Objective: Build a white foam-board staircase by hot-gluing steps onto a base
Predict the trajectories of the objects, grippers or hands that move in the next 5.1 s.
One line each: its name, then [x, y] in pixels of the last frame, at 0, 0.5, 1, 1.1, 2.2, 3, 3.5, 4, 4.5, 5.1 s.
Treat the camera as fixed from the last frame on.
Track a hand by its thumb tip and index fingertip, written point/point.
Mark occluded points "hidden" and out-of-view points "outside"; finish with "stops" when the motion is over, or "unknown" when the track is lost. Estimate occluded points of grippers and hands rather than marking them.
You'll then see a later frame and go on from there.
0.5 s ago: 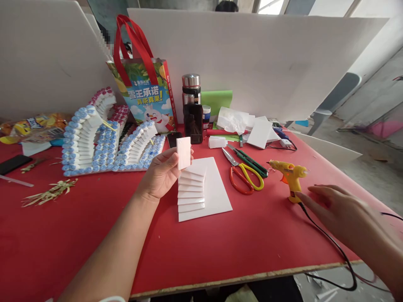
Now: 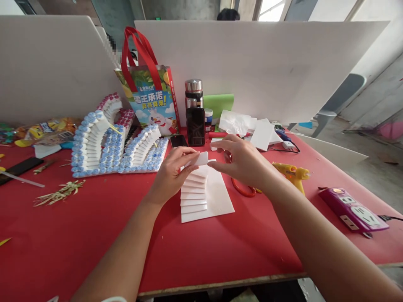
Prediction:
left hand: [199, 166]/[205, 154] [201, 167]/[206, 153] [189, 157]/[190, 167] [191, 157]/[190, 169] [192, 159]/[190, 171] [191, 159]/[189, 170] [192, 160]/[190, 171] [191, 159]/[189, 171] [194, 160]/[190, 171] [197, 158]/[191, 168]
right hand: [210, 162]/[210, 148] [213, 168]/[210, 158] [210, 171]/[213, 166] [210, 172]/[213, 166] [209, 173]/[213, 168] [212, 166]/[221, 167] [206, 168]/[216, 176] stops

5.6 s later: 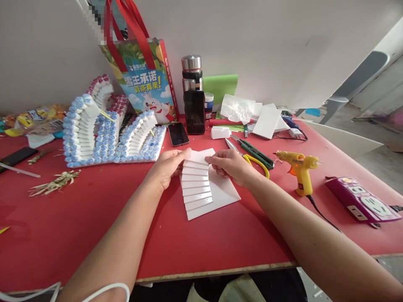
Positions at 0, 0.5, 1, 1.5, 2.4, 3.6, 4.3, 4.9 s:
yellow hot glue gun: [300, 165] [300, 165] [300, 165] [300, 165] [300, 165] [300, 165] [301, 148] [236, 143]
small white foam-board step: hidden hidden hidden hidden hidden [160, 137] [156, 131] [181, 141]
left hand: [195, 149]/[191, 157] [200, 159]/[192, 156] [200, 158]/[193, 159] [193, 152]/[187, 160] [172, 140]/[175, 146] [157, 127]/[169, 124] [150, 129]/[161, 125] [174, 141]/[185, 142]
right hand: [205, 159]/[214, 165] [204, 159]/[215, 166] [204, 160]/[216, 167] [209, 153]/[218, 164] [223, 133]/[218, 131] [304, 187]/[326, 206] [282, 156]/[276, 159] [223, 146]/[221, 166]

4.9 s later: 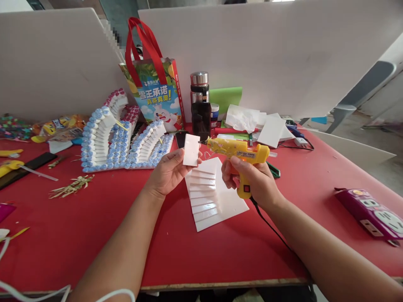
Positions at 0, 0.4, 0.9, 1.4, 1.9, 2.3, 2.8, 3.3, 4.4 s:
yellow hot glue gun: [244, 154] [244, 156] [245, 155] [244, 155] [244, 156] [244, 156] [240, 158] [238, 160] [231, 165]
small white foam-board step: [191, 150] [199, 156] [201, 159] [201, 159] [201, 159] [201, 159] [200, 157] [200, 156] [195, 151]
left hand: [185, 150]/[195, 151] [193, 155]/[203, 157] [195, 157]/[205, 157] [195, 157]/[205, 158] [195, 158]/[205, 158] [195, 158]/[204, 158] [196, 157]/[204, 158] [194, 156]/[202, 157] [189, 152]/[194, 155]
right hand: [232, 157]/[230, 175] [233, 158]/[234, 179] [233, 158]/[235, 179] [232, 159]/[237, 181] [232, 159]/[237, 180] [231, 160]/[238, 181] [229, 162]/[237, 182] [226, 164]/[236, 185] [220, 172]/[231, 191]

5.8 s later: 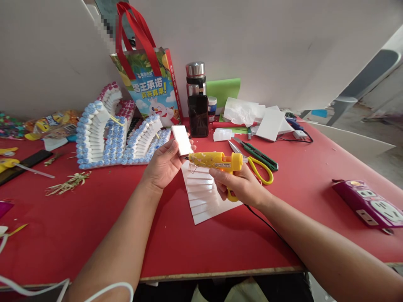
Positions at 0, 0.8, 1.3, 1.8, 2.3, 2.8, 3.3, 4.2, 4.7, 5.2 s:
yellow hot glue gun: [221, 162] [244, 149] [243, 149] [243, 149] [238, 151] [234, 153] [231, 157] [225, 161] [224, 162] [262, 144]
small white foam-board step: [182, 140] [194, 150] [195, 151] [195, 151] [194, 150] [191, 147] [189, 146] [183, 141] [181, 140] [175, 137]
left hand: [179, 140]/[187, 136] [188, 151]/[197, 150] [189, 152]/[198, 150] [188, 152]/[197, 149] [187, 152]/[194, 147] [185, 149]/[192, 146] [184, 147]/[190, 144] [179, 143]/[185, 139] [177, 142]/[183, 137] [171, 138]/[177, 132]
right hand: [211, 170]/[225, 190] [229, 153]/[229, 171] [228, 153]/[229, 171] [227, 154]/[231, 173] [225, 155]/[231, 178] [221, 158]/[230, 181] [218, 162]/[228, 184] [214, 168]/[227, 185] [212, 168]/[226, 186] [249, 150]/[243, 163]

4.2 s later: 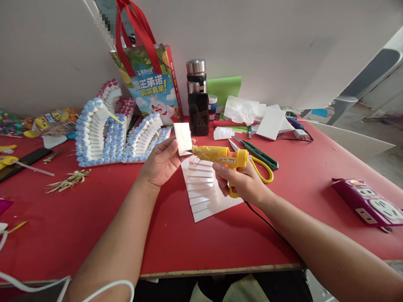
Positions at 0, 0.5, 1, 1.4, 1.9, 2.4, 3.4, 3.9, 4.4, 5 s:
yellow hot glue gun: [226, 158] [225, 159] [264, 140] [312, 153] [302, 159] stops
small white foam-board step: [183, 138] [181, 138] [175, 134] [178, 135] [184, 137] [205, 146] [204, 151] stops
left hand: [179, 141]/[185, 137] [177, 139]/[183, 134] [171, 135]/[177, 129] [175, 135]/[182, 132] [179, 140]/[187, 138] [198, 154]/[206, 144] [188, 144]/[190, 157] [191, 146]/[190, 159] [193, 148]/[192, 161] [195, 148]/[193, 162]
right hand: [214, 165]/[227, 183] [213, 165]/[226, 183] [250, 148]/[244, 161] [294, 155]/[294, 166] [308, 184]/[314, 182] [217, 155]/[216, 133] [216, 160]/[218, 153] stops

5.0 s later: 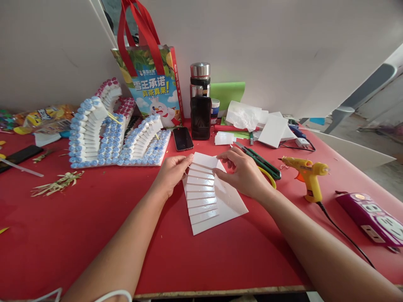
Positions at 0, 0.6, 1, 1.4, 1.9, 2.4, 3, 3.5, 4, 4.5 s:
left hand: [197, 155]/[193, 168] [194, 153]/[193, 167] [194, 153]/[195, 165] [197, 156]/[194, 167] [198, 155]/[194, 167] [199, 156]/[194, 167] [196, 153]/[195, 166] [205, 161]/[201, 167] stops
right hand: [217, 170]/[218, 162] [221, 159]/[227, 166] [216, 163]/[224, 171] [214, 164]/[222, 172] [215, 164]/[221, 172] [214, 164]/[222, 171] [215, 163]/[223, 173] [213, 164]/[222, 172] stops

